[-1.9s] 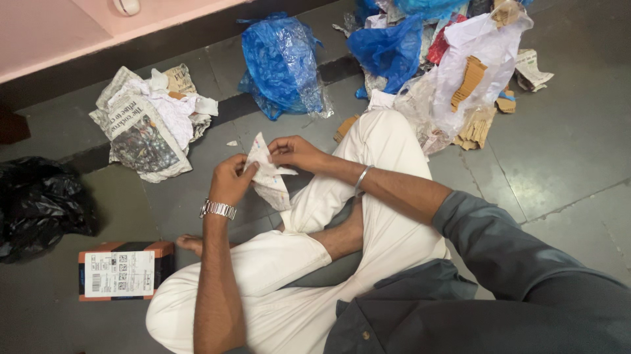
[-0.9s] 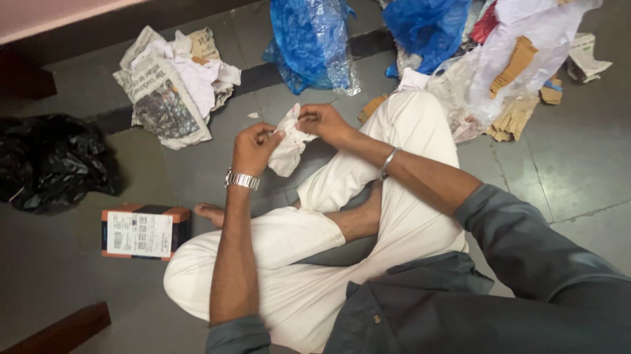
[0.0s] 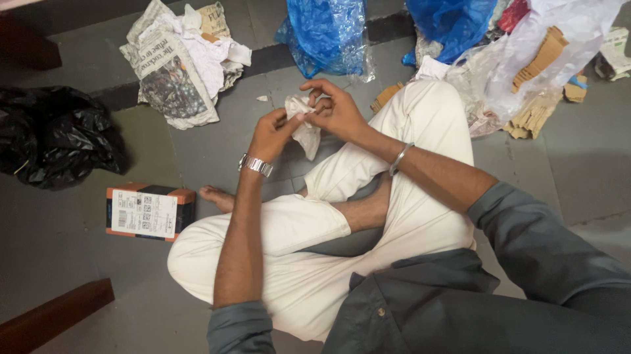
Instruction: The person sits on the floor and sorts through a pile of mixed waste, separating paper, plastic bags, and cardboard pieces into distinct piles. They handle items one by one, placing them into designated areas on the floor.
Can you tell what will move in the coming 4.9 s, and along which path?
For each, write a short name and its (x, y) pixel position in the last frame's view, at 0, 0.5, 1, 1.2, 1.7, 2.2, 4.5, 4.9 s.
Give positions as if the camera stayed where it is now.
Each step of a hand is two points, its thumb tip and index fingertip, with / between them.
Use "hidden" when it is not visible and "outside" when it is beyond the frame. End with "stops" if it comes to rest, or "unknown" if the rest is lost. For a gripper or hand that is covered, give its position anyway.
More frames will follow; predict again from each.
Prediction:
torn printed paper scrap: (304, 125) (242, 102) (164, 113) (173, 124) stops
deep blue plastic bag: (449, 22) (449, 22) (449, 22) (449, 22) hidden hidden (325, 40) (310, 53)
left hand: (300, 117)/(302, 117) (234, 99)/(221, 92) (230, 87)/(185, 59) (232, 84)/(194, 56) (227, 108)/(176, 74) (256, 111)/(227, 85) (259, 112)/(235, 98) (291, 136)/(281, 125)
right hand: (305, 118)/(303, 89) (304, 126)/(297, 88) (305, 124)/(297, 104) (306, 120)/(300, 106) unknown

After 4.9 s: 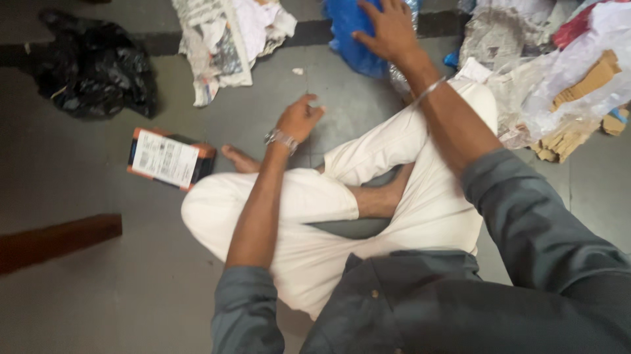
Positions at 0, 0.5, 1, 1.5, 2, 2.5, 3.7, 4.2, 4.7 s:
small brown cardboard piece: (421, 97) (421, 97) (421, 97) (421, 97) (410, 102) (399, 108) (218, 29) stops
tiny white paper scrap: hidden hidden hidden hidden (365, 149) (365, 149) (363, 148) (353, 136) (349, 98)
left hand: (322, 111)/(314, 100) (360, 148)/(340, 159) (364, 162)/(361, 157) (359, 164)/(355, 164) (333, 141)/(329, 140) (365, 122)/(361, 116) (250, 49)/(234, 41) (341, 112)/(332, 103) (348, 98)/(344, 99)
right hand: (356, 35)/(362, 3) (373, 75)/(372, 71) (371, 149)/(380, 146) (364, 156)/(371, 151) (372, 104)/(383, 77) (403, 108)/(412, 89) (371, 149)/(366, 143) (357, 131)/(356, 133) (353, 104)/(349, 90)

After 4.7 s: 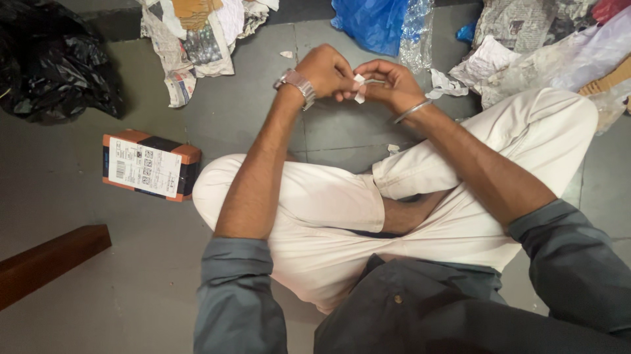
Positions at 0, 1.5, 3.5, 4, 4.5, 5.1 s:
crumpled white paper sheet: (485, 62) (390, 67) (224, 3) stops
large crumpled newspaper sheet: (515, 24) (515, 24) (515, 24) (517, 44) (519, 61) (332, 28)
left hand: (356, 85)/(351, 86) (379, 57)/(366, 30) (185, 3)/outside (177, 18)/(169, 33) outside/(202, 17) (320, 29)/(321, 6)
right hand: (361, 92)/(357, 75) (417, 35)/(412, 41) unknown

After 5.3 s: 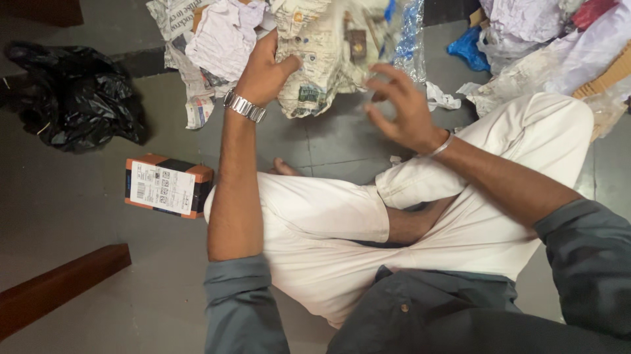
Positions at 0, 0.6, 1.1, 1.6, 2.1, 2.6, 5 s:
large crumpled newspaper sheet: (325, 54) (209, 48) (204, 54) (200, 44) stops
twisted white paper strip: (441, 98) (441, 98) (432, 98) (425, 99) (375, 119) (292, 54) (253, 7)
left hand: (298, 60)/(302, 32) (165, 23)/(167, 19) (200, 63)/(197, 78) (226, 46)/(223, 72) (360, 110)/(352, 100) (284, 53)/(285, 52) (321, 53)/(304, 22)
right hand: (367, 107)/(367, 83) (378, 80)/(384, 49) (393, 63)/(394, 48) (426, 99)/(431, 83) (375, 109)/(374, 103) (376, 79)/(369, 60) outside

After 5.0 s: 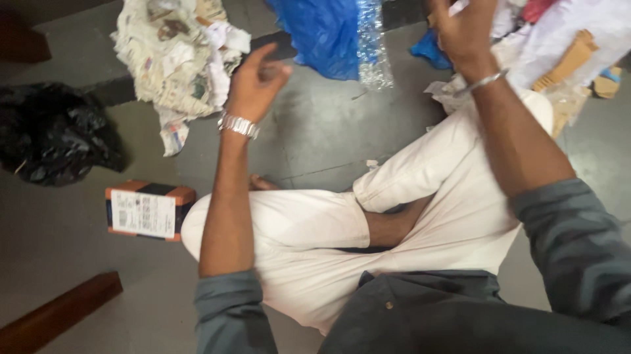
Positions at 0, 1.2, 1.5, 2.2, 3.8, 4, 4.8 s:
light blue plastic bag: hidden hidden hidden hidden (355, 75) (350, 84) (437, 18)
left hand: (290, 73)/(271, 44) (178, 36)/(126, 36) (220, 46)/(168, 28) (272, 57)/(238, 31) (340, 86)/(339, 65) (337, 82)/(333, 64) outside

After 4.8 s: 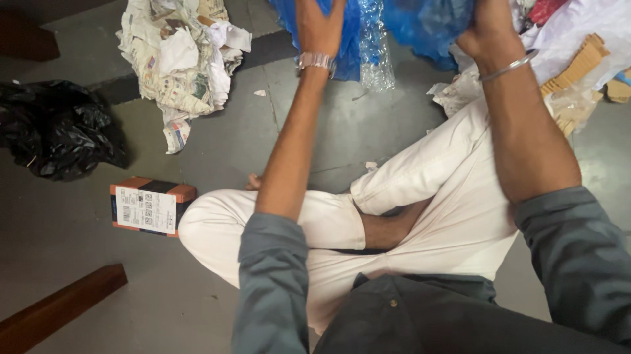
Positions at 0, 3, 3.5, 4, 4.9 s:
light blue plastic bag: (429, 25) (327, 14) (327, 14) (327, 14) hidden
left hand: outside (243, 42)/(243, 37) (250, 44)/(248, 38) (263, 46)/(269, 40) (295, 57)/(296, 53)

